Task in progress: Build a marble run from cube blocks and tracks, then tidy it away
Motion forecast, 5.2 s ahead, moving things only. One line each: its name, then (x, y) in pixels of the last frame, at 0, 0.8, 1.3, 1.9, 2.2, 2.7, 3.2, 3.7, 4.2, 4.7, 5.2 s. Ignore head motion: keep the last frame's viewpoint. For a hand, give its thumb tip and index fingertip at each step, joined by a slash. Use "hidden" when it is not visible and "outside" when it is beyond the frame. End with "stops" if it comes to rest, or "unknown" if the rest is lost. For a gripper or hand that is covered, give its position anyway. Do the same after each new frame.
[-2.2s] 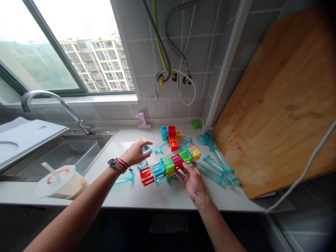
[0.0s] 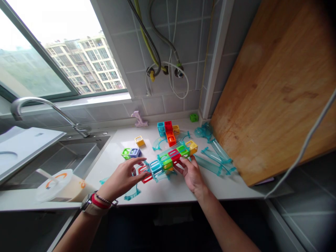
curved clear teal track: (135, 184) (134, 183) (134, 184) (140, 186) (146, 188) (142, 174) (153, 159) (165, 147) (163, 144) (166, 145) (180, 150)
multicolored cube and track assembly: (167, 161) (167, 162) (166, 162) (166, 162) (166, 162) (166, 162) (163, 162) (160, 160) (158, 156) stops
left hand: (149, 172)/(147, 160) (113, 174)/(128, 169) (122, 182)/(135, 176) (135, 181)/(137, 170) (136, 184)/(144, 175) (140, 185)/(140, 179) (150, 163)/(149, 157) (164, 155)/(164, 149) (160, 153)/(162, 151) (161, 153)/(164, 147) (162, 153)/(163, 140)
right hand: (182, 158)/(186, 153) (181, 159)/(183, 153) (180, 159)/(183, 153) (180, 159)/(183, 152) (180, 159)/(183, 151) (180, 159)/(183, 152) (173, 159)/(180, 154) (168, 158)/(176, 152) (171, 153)/(173, 153) (165, 149)/(165, 151) (179, 149)/(179, 153)

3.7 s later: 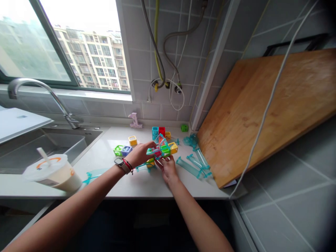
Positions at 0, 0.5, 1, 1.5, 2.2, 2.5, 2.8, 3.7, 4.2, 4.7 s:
curved clear teal track: (158, 148) (156, 146) (159, 146) (169, 153) (161, 152) (160, 152) (160, 152) (162, 151) (167, 148) (169, 147)
left hand: (156, 154)/(157, 149) (152, 152)/(154, 151) (153, 153)/(157, 148) (154, 152)/(157, 142) (154, 152)/(157, 143) (154, 152)/(157, 143) (154, 153)/(156, 145) (154, 153)/(155, 149) stops
right hand: (159, 158)/(166, 154) (161, 154)/(163, 155) (157, 149)/(157, 151) (169, 152)/(168, 155) (162, 152)/(161, 154) (162, 151)/(160, 153) (162, 151)/(161, 152) (163, 151)/(162, 155) (167, 150)/(167, 154) (169, 149)/(169, 153)

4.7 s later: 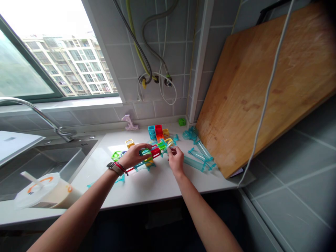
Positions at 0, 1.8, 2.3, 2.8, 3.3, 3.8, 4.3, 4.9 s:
green cube block: (182, 122) (182, 122) (182, 122) (181, 123) (181, 124) (177, 114) (121, 152) (125, 160)
left hand: (152, 155)/(153, 149) (155, 132)/(157, 122) (161, 134)/(163, 125) (161, 135)/(163, 127) (161, 135)/(163, 125) (142, 105)/(143, 102) (122, 172)/(108, 159) (123, 167)/(117, 154)
right hand: (169, 147)/(169, 151) (177, 153)/(177, 154) (166, 125)/(167, 122) unknown

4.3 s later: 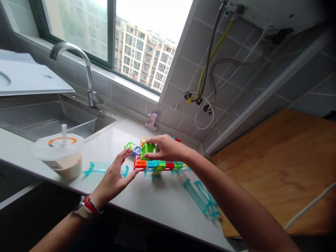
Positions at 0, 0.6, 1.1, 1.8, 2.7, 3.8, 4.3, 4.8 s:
yellow cube block: (144, 141) (144, 141) (144, 141) (144, 141) (145, 142) (187, 158) (188, 160) (188, 163)
green cube block: (149, 150) (142, 157) (145, 154) stops
left hand: (137, 170)/(132, 149) (140, 165)/(139, 148) (143, 167)/(141, 147) (151, 199)/(156, 198) (152, 201)/(151, 207) (180, 186)/(175, 180) (182, 178)/(175, 168) (180, 174)/(179, 171)
right hand: (145, 158)/(145, 147) (137, 162)/(139, 153) (157, 152)/(155, 136) (188, 151)/(187, 144) (147, 144)/(146, 138) (193, 162)/(190, 153) (189, 161)/(188, 155) (187, 152)/(187, 153)

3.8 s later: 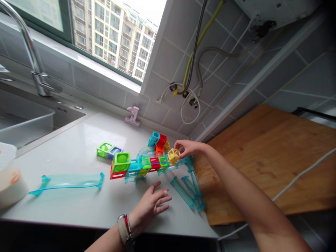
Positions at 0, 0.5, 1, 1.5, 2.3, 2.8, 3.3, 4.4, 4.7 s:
yellow cube block: (174, 155) (174, 158) (175, 163) stops
purple-blue cube block: (115, 153) (115, 153) (115, 153) (115, 153) (115, 153) (115, 153) (115, 153) (101, 131) (97, 124)
left hand: (167, 189)/(161, 181) (169, 179)/(161, 168) (167, 175)/(166, 171) (168, 178)/(163, 168) (152, 223)/(156, 213) (99, 162)/(106, 147) (109, 152)/(114, 141) unknown
right hand: (180, 159)/(176, 150) (176, 160)/(174, 153) (173, 149)/(174, 150) (180, 152)/(170, 157) (180, 156)/(172, 159) (184, 161)/(174, 162) (186, 168)/(176, 163) (182, 173)/(178, 165) (182, 173)/(178, 165)

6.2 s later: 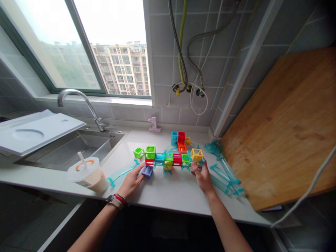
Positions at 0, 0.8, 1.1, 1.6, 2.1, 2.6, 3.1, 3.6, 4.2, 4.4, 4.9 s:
left hand: (147, 172)/(148, 165) (153, 171)/(150, 155) (154, 168)/(152, 159) (152, 167)/(151, 157) (154, 167)/(152, 160) (153, 167)/(151, 157) stops

